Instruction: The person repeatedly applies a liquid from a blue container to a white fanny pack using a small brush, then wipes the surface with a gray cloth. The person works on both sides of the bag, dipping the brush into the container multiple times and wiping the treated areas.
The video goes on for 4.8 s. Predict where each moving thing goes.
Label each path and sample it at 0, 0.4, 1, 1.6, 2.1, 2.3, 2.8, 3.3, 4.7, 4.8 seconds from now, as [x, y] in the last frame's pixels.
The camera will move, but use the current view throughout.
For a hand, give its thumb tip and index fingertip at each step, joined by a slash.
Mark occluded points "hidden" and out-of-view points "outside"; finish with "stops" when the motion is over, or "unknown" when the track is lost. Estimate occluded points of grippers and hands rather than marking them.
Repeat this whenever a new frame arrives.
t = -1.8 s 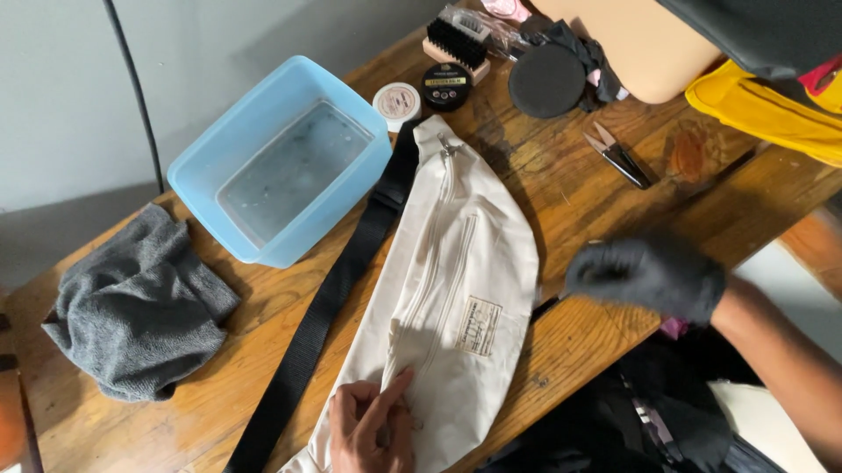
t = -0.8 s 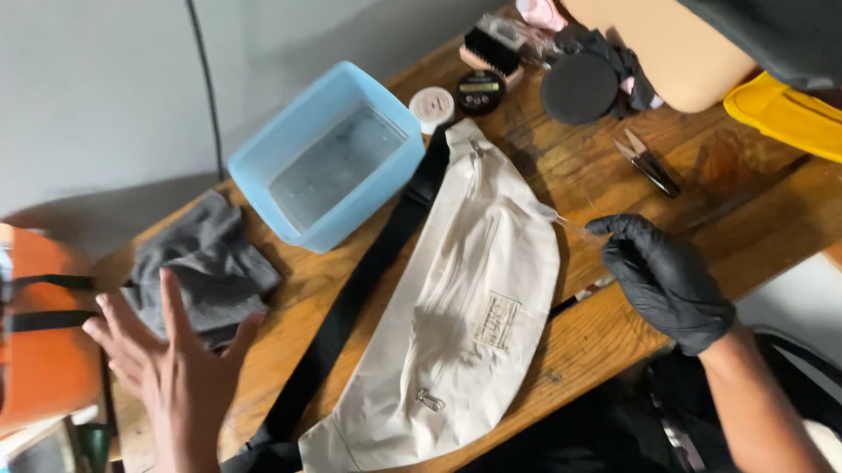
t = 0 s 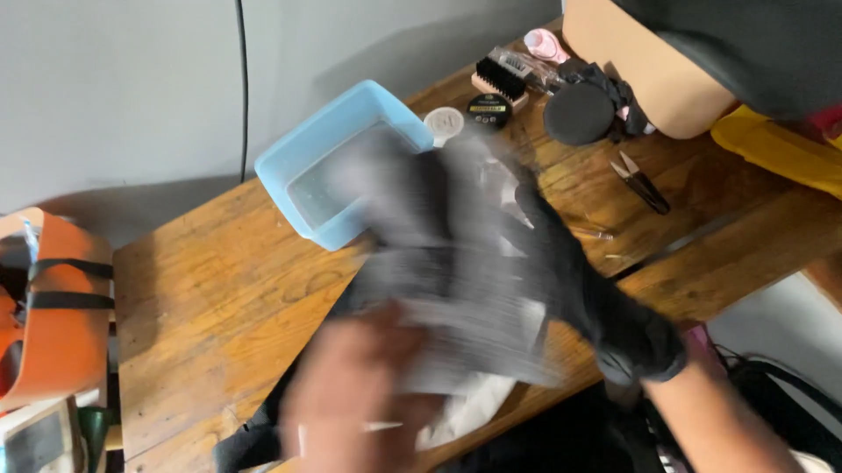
gray cloth: [441, 269] [509, 300] [488, 268] [485, 218] [431, 331] [485, 204] [432, 338] [576, 253] [453, 232] [390, 307]
white fanny pack with black strap: [484, 355] [450, 304] [448, 305] [460, 304] [472, 285] [459, 310] [477, 284] [450, 302] [444, 320] [461, 297]
left hand: [406, 371]/[409, 331] [435, 353]/[402, 341] [420, 355]/[406, 328] [419, 353]/[406, 327] [424, 376]/[406, 342] [420, 352]/[406, 330] [420, 371]/[409, 358] [411, 380]/[406, 373] [415, 382]/[400, 367] [420, 398]/[401, 380]
right hand: [529, 237]/[516, 197] [519, 315]/[519, 299] [487, 303]/[454, 253] [487, 239]/[483, 209] [446, 350]/[384, 325] [493, 251]/[491, 217] [449, 342]/[462, 335] [566, 308]/[586, 336] [452, 270]/[407, 262] [404, 319]/[341, 308]

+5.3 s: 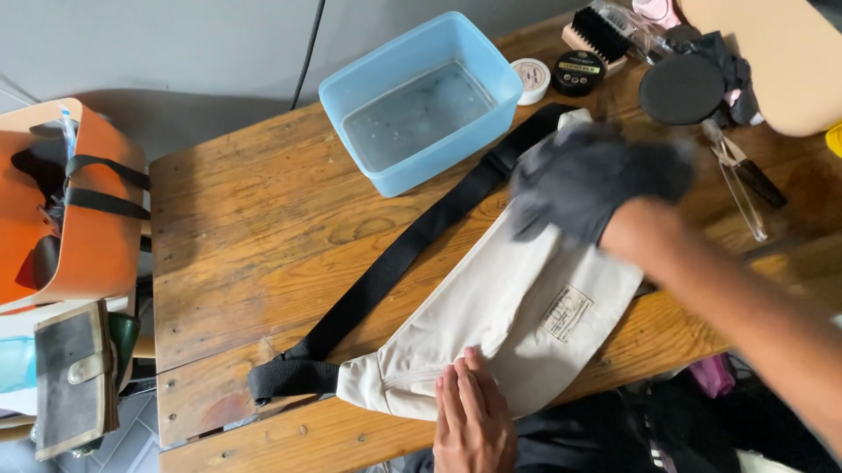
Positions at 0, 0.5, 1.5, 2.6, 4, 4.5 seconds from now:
gray cloth: [546, 184] [576, 155] [535, 205] [508, 232] [291, 234] [291, 234]
white fanny pack with black strap: [516, 296] [526, 288] [528, 293] [543, 285] [553, 297] [553, 297]
left hand: [482, 383]/[469, 352] [499, 396]/[469, 354] [497, 391]/[467, 353] [466, 317]/[448, 327] [407, 365]/[404, 338] [524, 344]/[506, 327]
right hand: [510, 196]/[536, 222] [561, 123]/[564, 175] [517, 208]/[511, 229] [532, 244]/[497, 233] [470, 221]/[451, 167] [739, 196]/[745, 199]

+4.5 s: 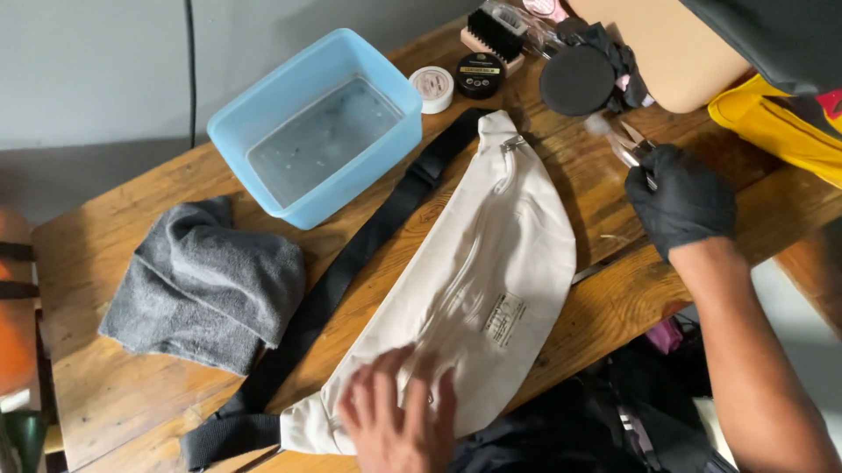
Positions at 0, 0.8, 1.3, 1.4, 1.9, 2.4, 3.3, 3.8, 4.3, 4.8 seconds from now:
clear toothbrush: [629, 151] [578, 318] [553, 341] [527, 386] [567, 329] [567, 276] [318, 111] [357, 109] [459, 236] [548, 355]
white fanny pack with black strap: [467, 289] [466, 271] [466, 276] [467, 275] [466, 271] [464, 275] [440, 312] [484, 280] [492, 259] [493, 255]
left hand: [450, 365]/[429, 352] [498, 400]/[424, 326] [499, 398]/[422, 327] [500, 400]/[422, 327] [502, 387]/[422, 319] [498, 388]/[423, 316] [389, 399]/[384, 406] [459, 371]/[440, 373] [450, 356]/[435, 375] [448, 361]/[430, 369]
right hand: [636, 177]/[642, 178] [588, 357]/[578, 330] [566, 371]/[556, 347] [554, 398]/[538, 373] [584, 357]/[573, 332] [592, 288]/[577, 269] [329, 109]/[336, 103] [374, 123]/[383, 130] [484, 264]/[473, 235] [562, 392]/[546, 367]

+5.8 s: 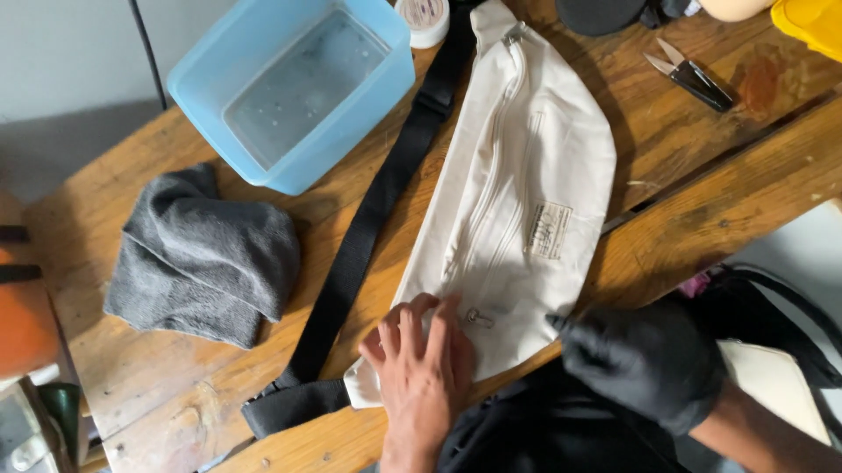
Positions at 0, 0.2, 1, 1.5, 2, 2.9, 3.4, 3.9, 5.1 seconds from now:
clear toothbrush: [550, 321] [548, 324] [538, 316] [579, 346] [578, 233] [351, 72] [375, 74] [526, 350] [538, 371]
white fanny pack with black strap: [508, 204] [507, 203] [504, 205] [501, 203] [500, 211] [466, 282] [484, 281] [490, 242] [501, 240]
left hand: [452, 327]/[450, 297] [446, 328]/[451, 303] [438, 335]/[433, 336] [437, 336]/[432, 338] [446, 324]/[428, 325] [378, 441]/[377, 417] [413, 401]/[402, 386] [418, 359]/[407, 360] [418, 353]/[413, 348]
right hand: [570, 331]/[559, 308] [573, 337]/[559, 311] [566, 333]/[551, 312] [615, 361]/[601, 330] [611, 264]/[587, 230] [354, 70]/[372, 63] [399, 97]/[411, 95] [549, 371]/[538, 350] [563, 397]/[552, 363]

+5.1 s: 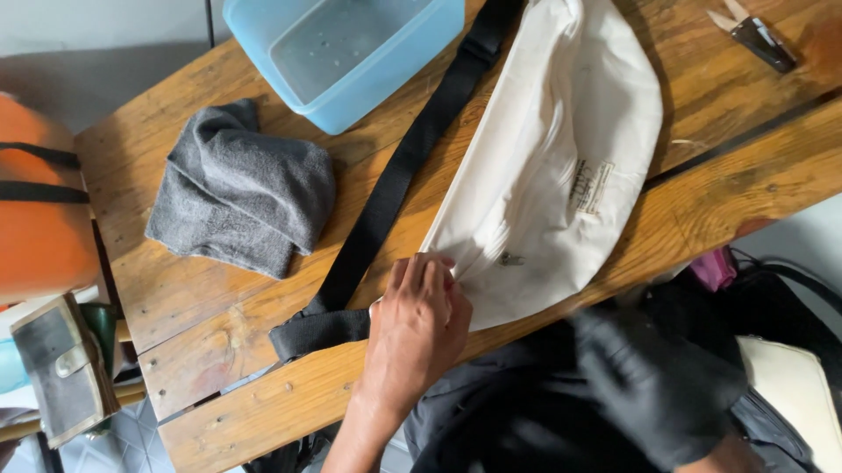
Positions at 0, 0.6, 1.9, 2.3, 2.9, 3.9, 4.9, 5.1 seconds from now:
clear toothbrush: [568, 317] [566, 303] [489, 336] [550, 332] [546, 343] [536, 337] [616, 264] [615, 281]
white fanny pack with black strap: [546, 177] [550, 175] [548, 182] [547, 187] [551, 178] [565, 162] [566, 152] [567, 151]
left hand: [453, 286]/[448, 281] [453, 283]/[444, 284] [425, 327]/[446, 274] [454, 324]/[455, 285] [457, 290]/[451, 297] [474, 248]/[455, 274] [486, 248]/[477, 274] [486, 250]/[476, 275]
right hand: [592, 343]/[584, 309] [581, 341]/[577, 310] [513, 366]/[504, 333] [570, 369]/[562, 331] [575, 377]/[562, 350] [569, 370]/[557, 331] [616, 325]/[608, 290] [629, 325]/[620, 286]

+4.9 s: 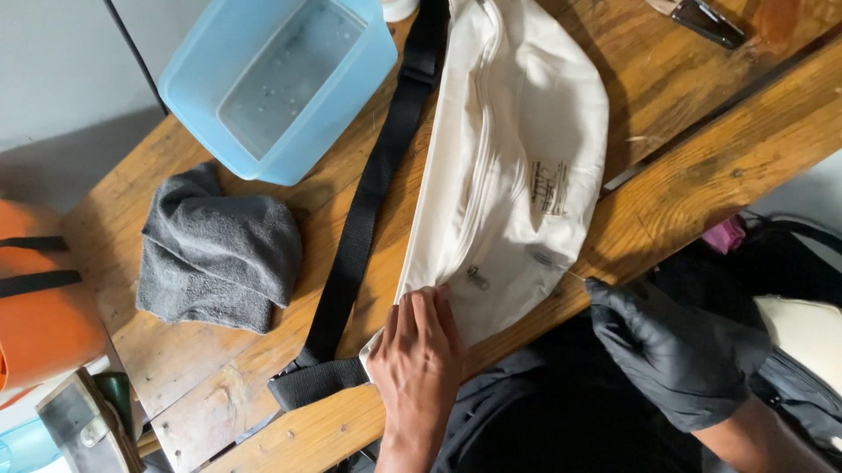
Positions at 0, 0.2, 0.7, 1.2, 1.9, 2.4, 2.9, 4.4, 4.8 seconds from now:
clear toothbrush: [581, 279] [577, 301] [259, 37] [302, 84] [328, 14] [592, 305] [571, 316] [563, 325] [571, 322]
white fanny pack with black strap: [503, 184] [504, 182] [488, 204] [480, 213] [490, 217] [490, 178] [499, 174] [500, 179] [504, 181]
left hand: [439, 292]/[436, 317] [441, 292]/[435, 318] [443, 304]/[441, 313] [429, 312]/[430, 319] [464, 283]/[438, 287] [449, 274]/[446, 274] [449, 270]/[444, 271] [451, 275]/[441, 296] [453, 275]/[443, 297]
right hand: [590, 340]/[577, 307] [598, 344]/[581, 307] [289, 29]/[277, 25] [303, 67]/[309, 65] [389, 42]/[371, 29] [607, 324]/[593, 288] [589, 346]/[577, 312] [608, 351]/[585, 311] [587, 364]/[577, 330]

